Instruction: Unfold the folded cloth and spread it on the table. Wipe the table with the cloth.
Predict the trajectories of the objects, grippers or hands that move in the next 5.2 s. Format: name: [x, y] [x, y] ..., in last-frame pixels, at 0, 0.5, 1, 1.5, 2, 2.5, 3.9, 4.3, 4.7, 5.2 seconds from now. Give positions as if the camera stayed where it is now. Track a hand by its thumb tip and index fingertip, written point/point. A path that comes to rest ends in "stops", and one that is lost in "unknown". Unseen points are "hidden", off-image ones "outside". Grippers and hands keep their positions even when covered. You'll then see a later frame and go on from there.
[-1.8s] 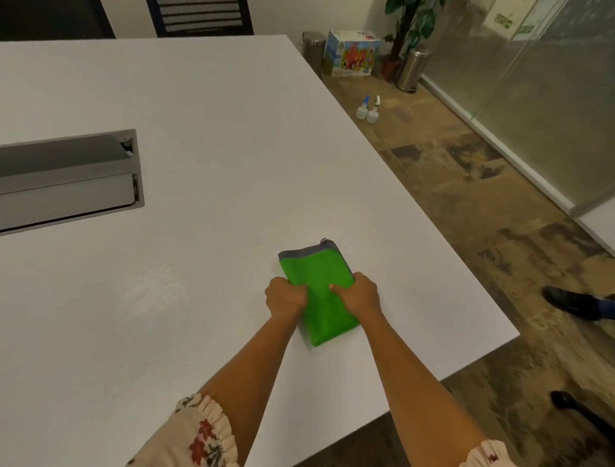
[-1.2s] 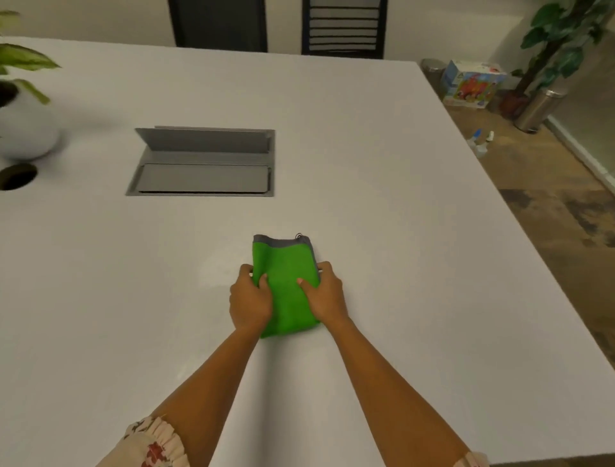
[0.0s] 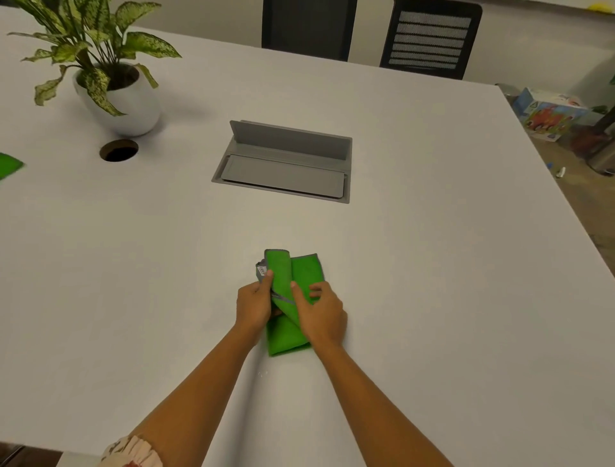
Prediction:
green and gray cloth: [293, 301] [289, 305] [290, 269] [301, 269] [314, 309] [296, 283] [438, 330] [403, 273] [287, 245] [220, 307]
left hand: [268, 271]/[279, 293] [280, 282]/[280, 283] [202, 223]/[208, 229] [209, 305]/[212, 305] [207, 332]/[170, 321] [150, 312]/[94, 289] [245, 307]/[195, 275] [197, 285]/[152, 255] [149, 298]/[99, 272] [147, 320]/[102, 301]
right hand: [296, 287]/[311, 287] [281, 261]/[286, 277] [361, 209]/[352, 212] [426, 301]/[421, 307] [340, 305]/[365, 285] [244, 265]/[276, 237] [399, 305]/[443, 298] [360, 237]/[398, 240] [223, 229]/[260, 212] [161, 330]/[203, 282]

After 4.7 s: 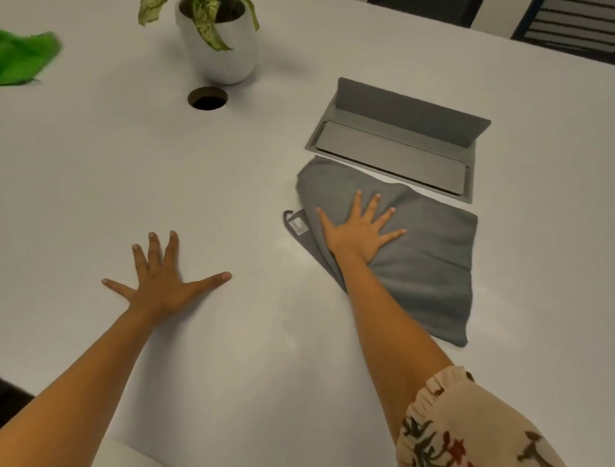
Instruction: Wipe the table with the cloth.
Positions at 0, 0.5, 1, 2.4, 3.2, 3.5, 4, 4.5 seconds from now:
green and gray cloth: [392, 243] [311, 306] outside [429, 260] [307, 370] [372, 456] outside [606, 416]
left hand: [229, 277]/[177, 232] [222, 301]/[177, 267] [338, 394]/[284, 332] [271, 280]/[232, 231] [270, 325]/[229, 279] [329, 372]/[281, 312] [442, 400]/[378, 321] [403, 337]/[369, 280]
right hand: [319, 208]/[360, 194] [241, 322]/[292, 270] outside/[426, 395] [359, 216]/[401, 205] [237, 394]/[283, 324] outside/[356, 393] outside/[529, 427] [550, 366]/[604, 357]

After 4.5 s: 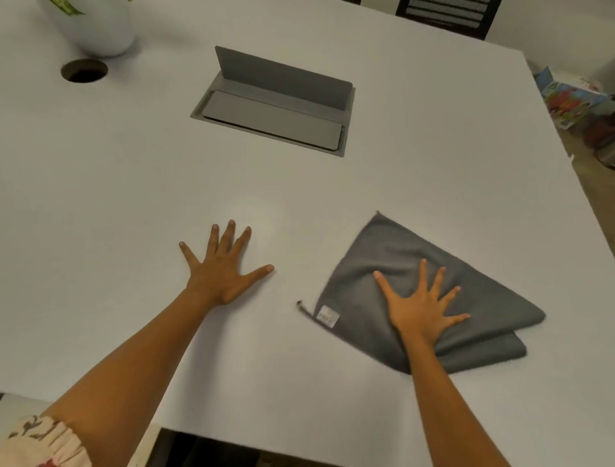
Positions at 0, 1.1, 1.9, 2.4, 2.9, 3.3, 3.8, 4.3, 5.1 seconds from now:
green and gray cloth: [421, 299] [200, 217] [225, 350] [377, 370] [465, 313] [387, 233] [273, 209] [192, 268] [201, 249]
left hand: [266, 263]/[243, 224] [101, 216]/[88, 200] [154, 311]/[115, 280] [276, 294]/[249, 257] [243, 254]/[216, 210] [193, 232]/[163, 185] [147, 238]/[110, 195] [89, 256]/[70, 242] [103, 253]/[72, 233]
right hand: [380, 269]/[427, 259] [112, 215]/[163, 180] [147, 383]/[203, 308] [334, 365]/[384, 322] [421, 267]/[470, 274] [335, 191]/[381, 193] [199, 188]/[246, 168] [105, 285]/[158, 232] [112, 230]/[173, 197]

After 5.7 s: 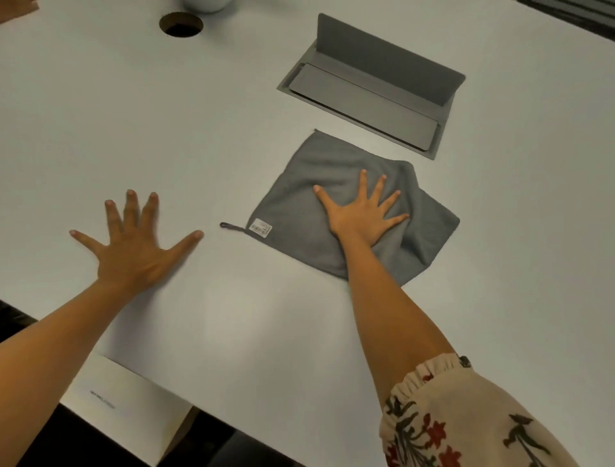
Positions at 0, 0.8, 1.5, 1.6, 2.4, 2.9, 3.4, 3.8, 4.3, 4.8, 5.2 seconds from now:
green and gray cloth: [351, 210] [549, 375] [412, 287] [382, 265] [279, 324] [395, 384] [566, 369] [540, 288] [380, 206] [255, 226] [258, 296]
left hand: [197, 233]/[152, 195] [236, 268]/[188, 232] [205, 247]/[180, 219] [197, 243]/[175, 215] [200, 244]/[178, 225] [282, 291]/[250, 249] [303, 265]/[256, 203] [285, 220]/[242, 167] [249, 205]/[218, 163] [193, 194]/[173, 169] [216, 253]/[196, 221]
right hand: [317, 187]/[367, 172] [523, 338]/[574, 341] [340, 226]/[394, 222] [312, 211]/[367, 204] [193, 324]/[259, 269] [337, 368]/[397, 321] [505, 310]/[554, 309] [485, 221]/[533, 236] [310, 159]/[357, 151] [180, 218]/[221, 175] [181, 305]/[243, 247]

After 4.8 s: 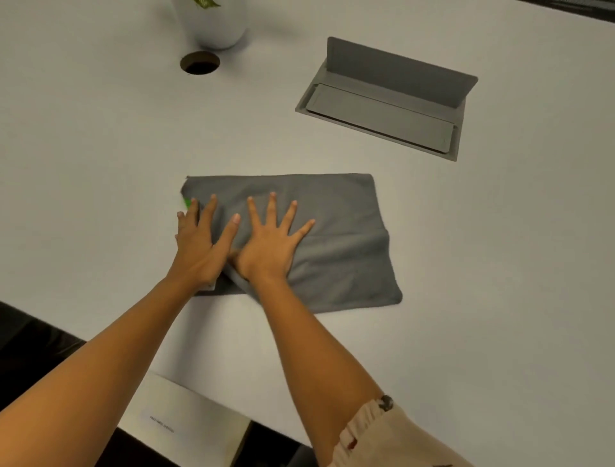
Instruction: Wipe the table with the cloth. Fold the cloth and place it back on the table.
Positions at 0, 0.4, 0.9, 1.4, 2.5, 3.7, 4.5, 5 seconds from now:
green and gray cloth: [290, 243] [305, 311] [485, 361] [462, 315] [409, 287] [407, 233] [393, 224] [356, 217]
left hand: [236, 218]/[212, 197] [266, 272]/[238, 244] [397, 297]/[358, 265] [369, 270]/[349, 264] [310, 309]/[290, 303] [374, 223]/[356, 193] [498, 210]/[484, 215] [330, 188]/[315, 183]
right hand: [221, 242]/[254, 198] [236, 326]/[285, 264] [422, 339]/[478, 305] [395, 268]/[450, 245] [494, 388]/[535, 387] [492, 265]/[535, 280] [463, 252]/[466, 247] [323, 240]/[320, 235]

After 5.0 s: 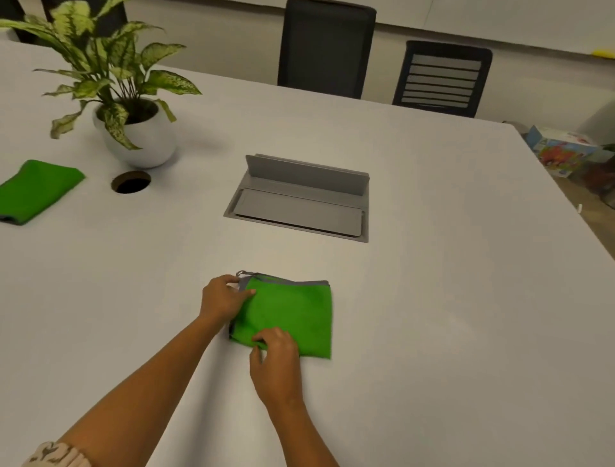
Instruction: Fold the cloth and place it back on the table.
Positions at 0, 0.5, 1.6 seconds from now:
green and gray cloth: [283, 316] [285, 316] outside
left hand: [257, 291]/[243, 287] [261, 308]/[238, 308] outside/[556, 430]
right hand: [253, 347]/[249, 342] [316, 315]/[334, 313] outside

